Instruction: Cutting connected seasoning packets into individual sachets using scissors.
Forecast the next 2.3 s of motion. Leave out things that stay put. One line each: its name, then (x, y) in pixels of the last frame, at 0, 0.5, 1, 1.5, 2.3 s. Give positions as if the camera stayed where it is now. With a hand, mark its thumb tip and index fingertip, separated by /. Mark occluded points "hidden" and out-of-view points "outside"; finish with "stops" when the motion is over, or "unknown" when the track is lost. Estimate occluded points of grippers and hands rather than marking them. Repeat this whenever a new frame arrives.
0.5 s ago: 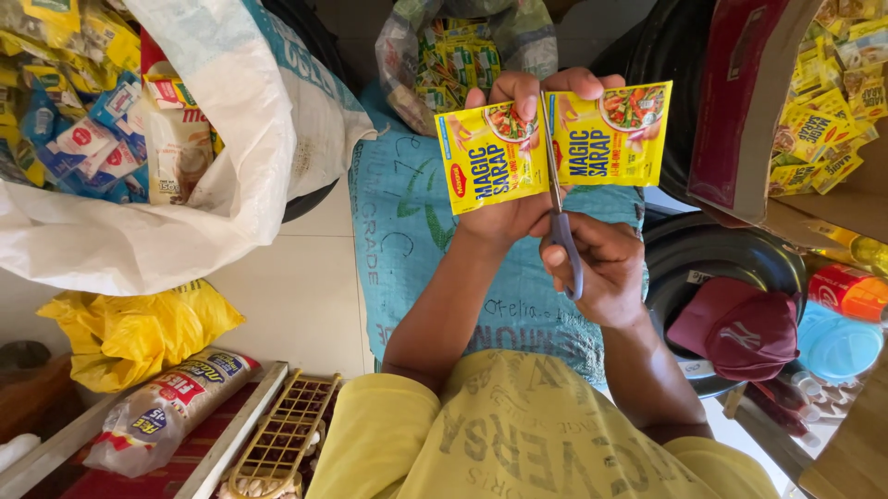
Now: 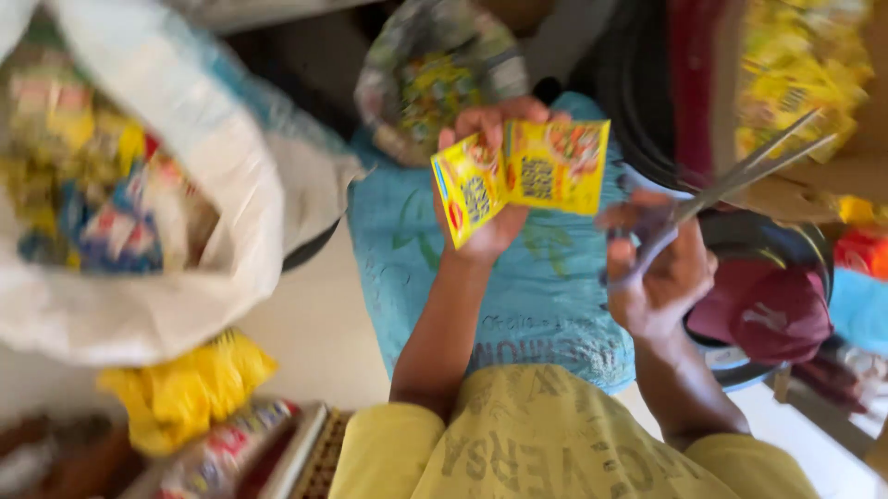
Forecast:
scissors with purple-gray handles: (690, 208) (777, 176) (789, 130) (525, 190) (544, 192)
pair of yellow Magic Sarap sachets: (522, 172) (719, 162) hidden hidden hidden
left hand: (445, 137)/(495, 149) (729, 141)/(716, 130) (619, 54)/(612, 35) (466, 174)/(460, 168) (495, 199)/(489, 194)
right hand: (615, 239)/(640, 192) (703, 187)/(744, 163) (757, 121)/(779, 116) (523, 215)/(529, 182) (531, 211)/(543, 192)

